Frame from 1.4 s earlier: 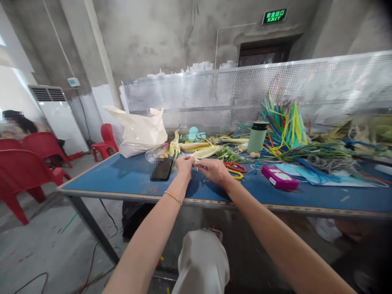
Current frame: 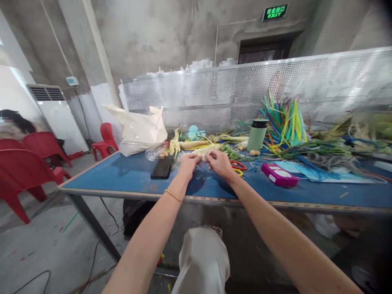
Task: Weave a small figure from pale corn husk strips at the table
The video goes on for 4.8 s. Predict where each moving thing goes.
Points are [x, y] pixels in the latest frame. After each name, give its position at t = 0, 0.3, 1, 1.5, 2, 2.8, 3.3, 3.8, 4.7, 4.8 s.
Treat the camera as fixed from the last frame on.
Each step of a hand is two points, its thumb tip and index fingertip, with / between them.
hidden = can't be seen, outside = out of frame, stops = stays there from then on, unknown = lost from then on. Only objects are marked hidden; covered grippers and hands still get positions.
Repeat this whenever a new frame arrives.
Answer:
right hand: [205, 155]/[207, 159] [207, 155]/[209, 159] [209, 153]/[210, 160] [209, 160]/[207, 162] [207, 161]/[208, 163] [211, 162]/[206, 158] [211, 163]/[202, 162] [205, 156]/[204, 157] stops

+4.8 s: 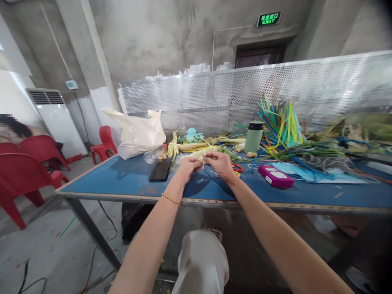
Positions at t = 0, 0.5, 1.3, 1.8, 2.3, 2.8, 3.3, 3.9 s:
right hand: [203, 158]/[203, 157] [204, 158]/[204, 159] [203, 158]/[203, 160] [204, 159]/[204, 161] [204, 159]/[208, 162] [206, 160]/[202, 161] [209, 161]/[205, 164] [210, 163]/[206, 164]

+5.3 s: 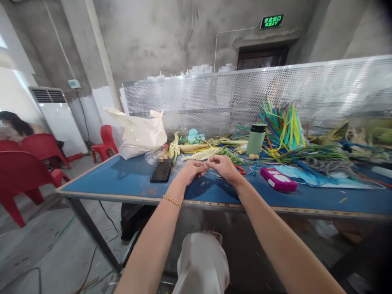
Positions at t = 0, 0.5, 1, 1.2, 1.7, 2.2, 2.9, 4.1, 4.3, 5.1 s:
right hand: [206, 163]/[208, 167] [205, 162]/[208, 167] [210, 162]/[209, 163] [209, 161]/[209, 160] [210, 156]/[212, 160] [210, 156]/[210, 158] [208, 162]/[208, 163] [209, 163]/[209, 165] stops

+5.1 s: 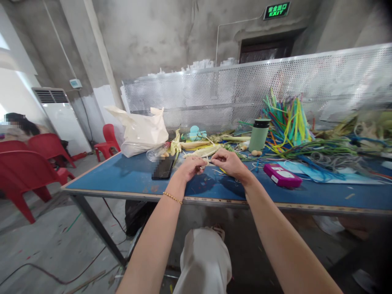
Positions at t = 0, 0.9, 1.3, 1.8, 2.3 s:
right hand: [212, 160]/[212, 163] [209, 162]/[210, 164] [209, 162]/[209, 164] [208, 164]/[204, 163] [204, 158]/[202, 158]

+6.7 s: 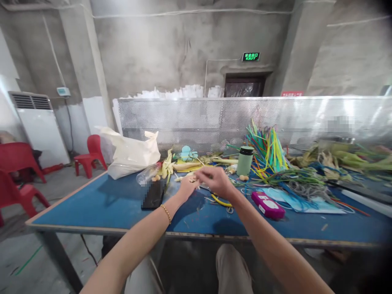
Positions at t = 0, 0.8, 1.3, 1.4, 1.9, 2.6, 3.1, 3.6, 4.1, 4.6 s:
pale corn husk strip weaving: [194, 177] [202, 170] stops
left hand: [202, 183]/[198, 186] [205, 174]/[199, 175] [208, 175]/[205, 175] [207, 172]/[204, 175] [208, 174]/[204, 176] [202, 168]/[199, 171] [202, 170]/[197, 173] [207, 174]/[202, 176] [206, 171]/[203, 172] [207, 175]/[202, 176]
right hand: [197, 175]/[196, 182] [202, 162]/[203, 168] [202, 168]/[205, 171] [202, 168]/[205, 171] [202, 167]/[206, 172] [199, 169]/[201, 174] [202, 169]/[204, 172] [201, 169]/[201, 170] stops

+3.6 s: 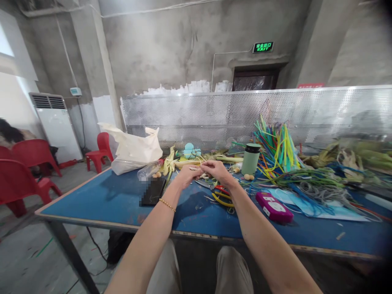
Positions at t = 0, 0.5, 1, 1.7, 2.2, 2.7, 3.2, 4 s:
left hand: [207, 172]/[201, 174] [205, 169]/[202, 170] [207, 173]/[202, 174] [210, 181]/[202, 178] [209, 176]/[204, 177] [210, 181]/[205, 180] [205, 169]/[202, 169] [207, 173]/[203, 175]
right hand: [201, 166]/[201, 168] [201, 164]/[204, 168] [201, 164]/[202, 167] [199, 174]/[200, 176] [199, 170]/[203, 174] [198, 171]/[202, 175] [202, 162]/[202, 165] [201, 165]/[207, 171]

